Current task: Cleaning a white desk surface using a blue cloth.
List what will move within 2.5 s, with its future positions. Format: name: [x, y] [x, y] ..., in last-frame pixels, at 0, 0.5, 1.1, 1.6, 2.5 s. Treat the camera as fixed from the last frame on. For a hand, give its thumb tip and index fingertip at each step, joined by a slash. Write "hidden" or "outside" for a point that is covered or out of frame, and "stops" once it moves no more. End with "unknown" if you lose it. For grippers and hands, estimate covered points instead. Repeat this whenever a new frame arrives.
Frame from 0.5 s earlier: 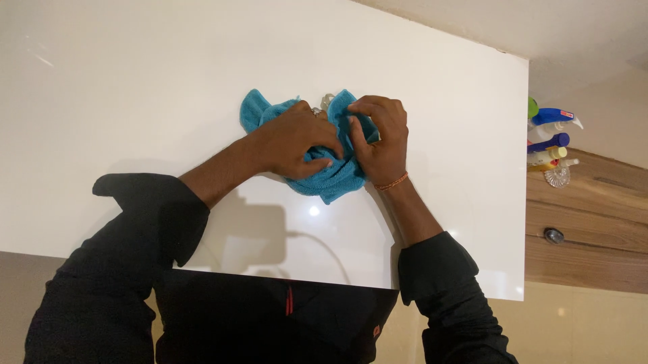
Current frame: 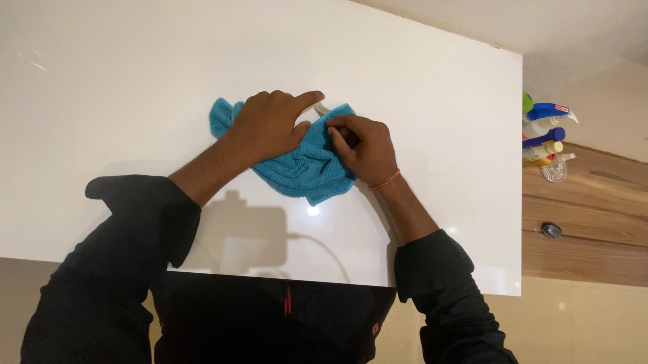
small clear glass ornament: [321, 110] [322, 114] [321, 109] [318, 105] [314, 91]
left hand: [305, 124]/[315, 92] [310, 128]/[321, 104] [310, 124]/[314, 93] [312, 121]/[318, 112] [297, 108]/[304, 85]

